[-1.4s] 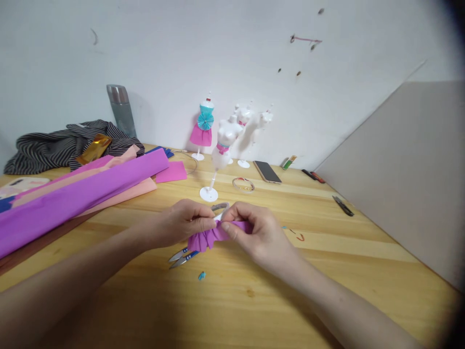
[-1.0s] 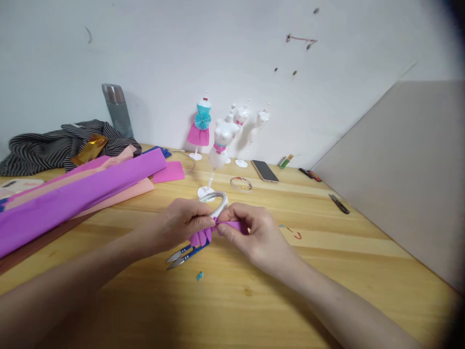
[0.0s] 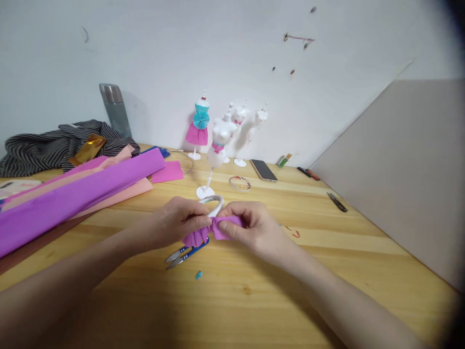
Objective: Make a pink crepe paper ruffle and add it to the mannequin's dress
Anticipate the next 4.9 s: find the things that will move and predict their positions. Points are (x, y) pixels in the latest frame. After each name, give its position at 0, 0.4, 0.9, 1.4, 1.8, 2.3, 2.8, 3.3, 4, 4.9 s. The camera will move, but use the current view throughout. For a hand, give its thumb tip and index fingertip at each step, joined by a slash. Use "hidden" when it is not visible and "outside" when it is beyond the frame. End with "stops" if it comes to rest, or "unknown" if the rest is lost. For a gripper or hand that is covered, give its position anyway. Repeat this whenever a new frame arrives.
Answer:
right hand: (217, 225)/(221, 235) (215, 230)/(216, 239) (215, 226)/(218, 236) (217, 220)/(222, 231) (217, 223)/(223, 234) (221, 222)/(231, 235) (221, 222)/(224, 235) (219, 223)/(230, 233) (218, 222)/(220, 230) (218, 221)/(222, 227)

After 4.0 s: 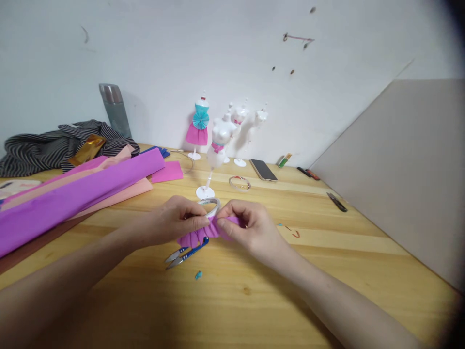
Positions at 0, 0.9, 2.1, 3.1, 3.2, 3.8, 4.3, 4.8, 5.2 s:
pink-purple crepe paper ruffle: (208, 231) (207, 231) (218, 202) (208, 207) (209, 206) (201, 237) (201, 237) (204, 238) (204, 230)
white ring: (208, 207) (208, 208) (218, 189) (209, 192) (210, 192) (206, 214) (207, 217) (205, 211) (200, 206)
left hand: (209, 221)/(192, 235) (210, 221)/(198, 237) (196, 197)/(194, 198) (216, 220)/(211, 234) (218, 229)/(214, 245) (212, 222)/(190, 240) (210, 224)/(184, 232) (208, 226)/(195, 240) (206, 219)/(186, 229)
right hand: (218, 223)/(220, 231) (217, 221)/(221, 228) (223, 197)/(227, 201) (218, 204)/(221, 206) (218, 204)/(221, 205) (210, 230)/(209, 232) (208, 233)/(201, 221) (210, 235)/(203, 198) (212, 230)/(205, 202)

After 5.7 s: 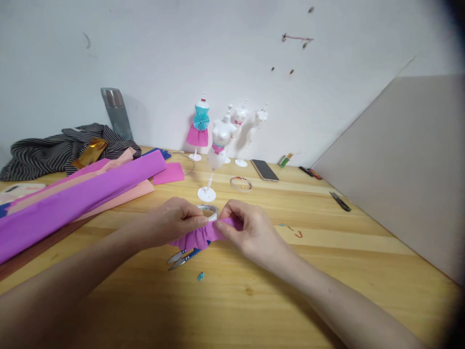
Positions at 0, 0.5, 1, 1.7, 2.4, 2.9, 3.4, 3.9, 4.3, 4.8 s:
left hand: (206, 222)/(185, 231) (207, 220)/(188, 231) (206, 221)/(190, 235) (207, 220)/(186, 229) (208, 219)/(188, 230) (208, 212)/(185, 220) (208, 213)/(186, 222) stops
right hand: (218, 224)/(226, 230) (213, 232)/(214, 239) (213, 232)/(213, 241) (212, 228)/(219, 238) (212, 222)/(222, 233) (215, 213)/(224, 224) (215, 221)/(218, 224) (217, 219)/(218, 221) (215, 222)/(214, 228) (214, 219)/(220, 223)

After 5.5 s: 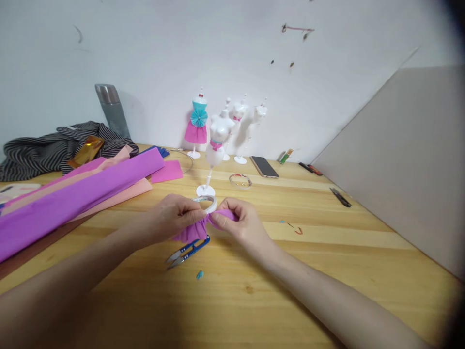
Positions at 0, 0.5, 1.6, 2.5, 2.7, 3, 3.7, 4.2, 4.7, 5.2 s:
pink-purple crepe paper ruffle: (201, 227) (202, 228) (206, 202) (206, 203) (204, 204) (206, 204) (194, 246) (195, 251) (204, 245) (194, 242)
white ring: (205, 205) (204, 205) (207, 190) (209, 191) (207, 191) (210, 192) (200, 219) (203, 223) (190, 212) (198, 213)
left hand: (206, 212)/(187, 224) (205, 214)/(186, 224) (152, 157)/(161, 165) (209, 212)/(201, 223) (208, 205)/(202, 212) (202, 195)/(194, 243) (198, 232)/(178, 228) (200, 235)/(181, 236) (200, 227)/(184, 238) (200, 226)/(176, 227)
right hand: (211, 215)/(223, 221) (213, 215)/(224, 223) (218, 203)/(221, 209) (217, 198)/(217, 204) (215, 200)/(217, 206) (217, 198)/(220, 204) (207, 220)/(201, 220) (209, 227)/(203, 204) (210, 211)/(202, 198) (203, 225)/(221, 230)

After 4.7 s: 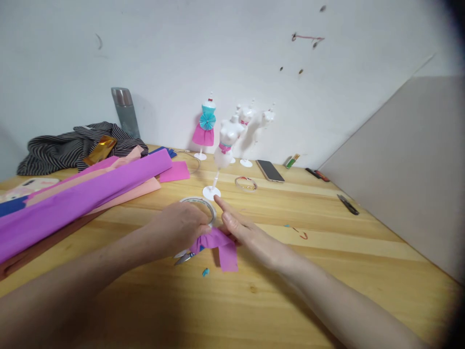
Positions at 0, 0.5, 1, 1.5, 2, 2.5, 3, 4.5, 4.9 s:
pink-purple crepe paper ruffle: (212, 242) (203, 239) (204, 235) (202, 236) (202, 233) (200, 235) (203, 233) (202, 235) (201, 238)
left hand: (208, 226)/(193, 235) (209, 224)/(187, 224) stops
right hand: (219, 210)/(210, 198) (212, 223)/(229, 229) (213, 231)/(217, 228) (215, 225)/(226, 231) (216, 228)/(218, 235) (219, 231)/(214, 239) (220, 228)/(216, 229) (212, 229)/(220, 239) (211, 229)/(223, 241)

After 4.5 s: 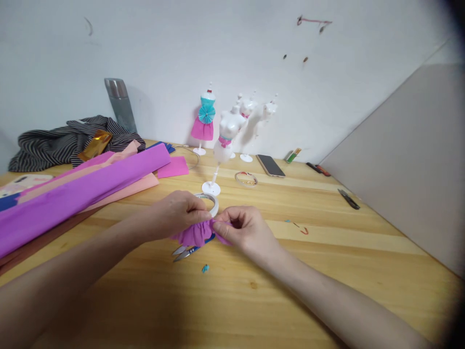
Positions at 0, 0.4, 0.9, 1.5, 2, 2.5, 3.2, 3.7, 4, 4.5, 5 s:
pink-purple crepe paper ruffle: (201, 233) (200, 235) (202, 235) (203, 232) (201, 235) (200, 238) (213, 198) (211, 198) (210, 200) (208, 203) (207, 207)
white ring: (206, 206) (207, 207) (207, 207) (209, 210) (210, 211) (210, 211) (219, 188) (216, 188) (215, 188) (213, 190) (213, 193)
left hand: (208, 216)/(187, 217) (209, 218)/(189, 220) (213, 220)/(190, 223) (212, 219)/(187, 219) (212, 220)/(187, 223) (214, 224)/(189, 224) (176, 164)/(179, 173) (222, 213)/(215, 225) (224, 218)/(213, 228) (227, 218)/(213, 230) (251, 285)/(233, 288)
right hand: (212, 226)/(219, 236) (211, 226)/(223, 238) (208, 222)/(222, 233) (215, 223)/(227, 230) (214, 224)/(221, 232) (213, 224)/(230, 233) (224, 198)/(227, 204) (222, 199)/(225, 205) (221, 202)/(224, 206) (220, 204)/(222, 207) (218, 206)/(220, 208)

